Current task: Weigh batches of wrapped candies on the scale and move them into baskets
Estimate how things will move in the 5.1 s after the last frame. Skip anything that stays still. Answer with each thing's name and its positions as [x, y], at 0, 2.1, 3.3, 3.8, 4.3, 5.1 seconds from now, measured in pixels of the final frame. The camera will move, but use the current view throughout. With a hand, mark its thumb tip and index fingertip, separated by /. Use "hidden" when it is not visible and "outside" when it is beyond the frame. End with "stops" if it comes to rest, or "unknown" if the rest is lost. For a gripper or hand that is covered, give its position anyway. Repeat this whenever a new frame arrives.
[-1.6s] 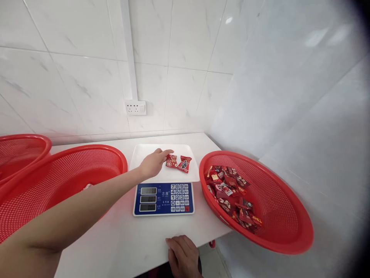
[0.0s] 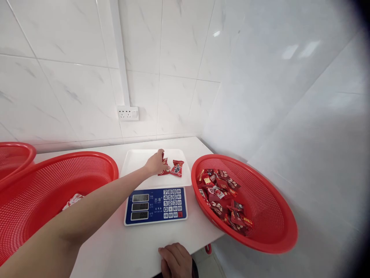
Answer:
red candy with gold pattern: [164, 167] [80, 220] stops
right hand: [165, 254]/[159, 253] [165, 254]/[159, 250] [238, 231]/[226, 203] [240, 214]/[234, 210] [235, 193]/[232, 193] [224, 198]/[219, 175]

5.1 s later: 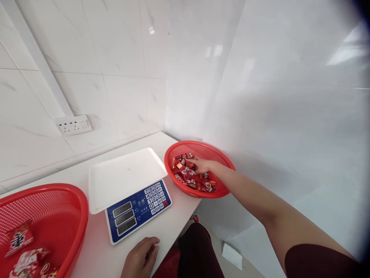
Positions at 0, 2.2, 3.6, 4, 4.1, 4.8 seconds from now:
dark red candy with round white logo: hidden hidden hidden hidden [185, 165] [151, 157]
right hand: [195, 174]/[187, 158] [190, 184]/[178, 172] [191, 176]/[178, 172] [186, 172]/[180, 168] [185, 171]/[180, 164] [143, 160]/[145, 151]

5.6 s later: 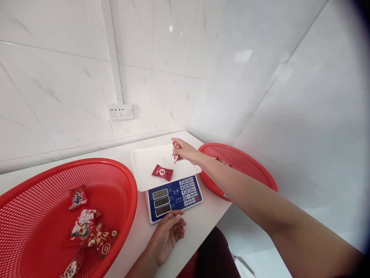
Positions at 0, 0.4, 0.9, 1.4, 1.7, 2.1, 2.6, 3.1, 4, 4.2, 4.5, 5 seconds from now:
small dark red candy: [176, 156] [167, 157] stops
red candy with gold pattern: [176, 146] [177, 141] [176, 150] [178, 162] stops
red candy with yellow lettering: hidden hidden hidden hidden hidden hidden hidden [233, 162] [157, 161] [159, 159] [155, 159] [162, 163]
handful of red and white candies: hidden hidden hidden hidden hidden hidden [227, 166] [237, 153] [191, 158] [189, 158] [206, 165] [221, 208]
left hand: [180, 214]/[182, 213] [179, 215]/[181, 214] [179, 215]/[181, 214] [189, 218]/[190, 216] [220, 220]/[219, 218] [245, 204]/[236, 200] [247, 199]/[243, 201] [243, 207]/[235, 201] [165, 158]/[163, 161] [165, 158]/[163, 159] [160, 158]/[154, 154] [168, 159]/[160, 149]
right hand: [174, 151]/[171, 138] [175, 145]/[171, 131] [173, 148]/[172, 134] [212, 154]/[208, 146] [225, 163]/[223, 159] [219, 172]/[212, 160] [235, 171]/[227, 166] [235, 155]/[235, 151] [188, 156]/[190, 154] [186, 156]/[188, 153] [202, 166]/[201, 167] [216, 207]/[212, 206]

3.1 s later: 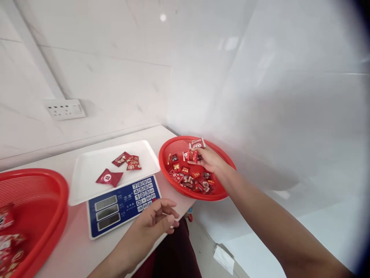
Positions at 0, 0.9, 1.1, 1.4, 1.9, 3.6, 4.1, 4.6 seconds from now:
red candy with yellow lettering: [191, 157] [86, 168] [94, 165] [98, 163] [115, 166] stops
handful of red and white candies: [197, 147] [145, 158] [143, 158] [154, 165] [174, 209] [208, 164] [200, 184] [200, 184]
left hand: [174, 214]/[176, 205] [84, 166]/[87, 168] [92, 165]/[92, 166] [97, 163]/[93, 159] [114, 163]/[109, 151] [131, 242]/[139, 237] unknown
right hand: [191, 150]/[191, 146] [134, 157]/[138, 154] [133, 157]/[137, 153] [139, 169]/[143, 169] [158, 213]/[160, 210] [201, 168]/[200, 163] [192, 155]/[194, 153] [188, 153]/[186, 153]

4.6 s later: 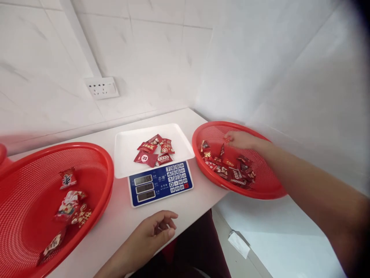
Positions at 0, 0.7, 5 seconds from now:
left hand: [176, 227]/[178, 217] [138, 232]/[144, 215] unknown
right hand: [225, 140]/[224, 139] [167, 166]/[161, 158] unknown

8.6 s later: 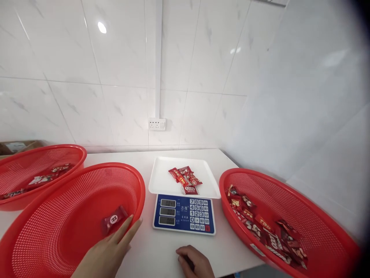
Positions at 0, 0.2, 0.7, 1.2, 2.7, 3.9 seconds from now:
red candy with yellow lettering: [176, 175] [176, 175] [176, 175] [176, 175] [173, 163] [111, 184]
red plastic basket: [75, 224] [87, 206] [103, 185] stops
left hand: [117, 245]/[138, 220] [114, 228]/[142, 207] [148, 216]/[155, 206] [147, 223]/[153, 218] [146, 217]/[150, 214] [142, 212]/[145, 202]
right hand: [179, 255]/[174, 255] [179, 254]/[173, 248] [191, 180]/[191, 175] [172, 168]/[173, 161] [171, 169]/[172, 162] [151, 175]/[149, 164]

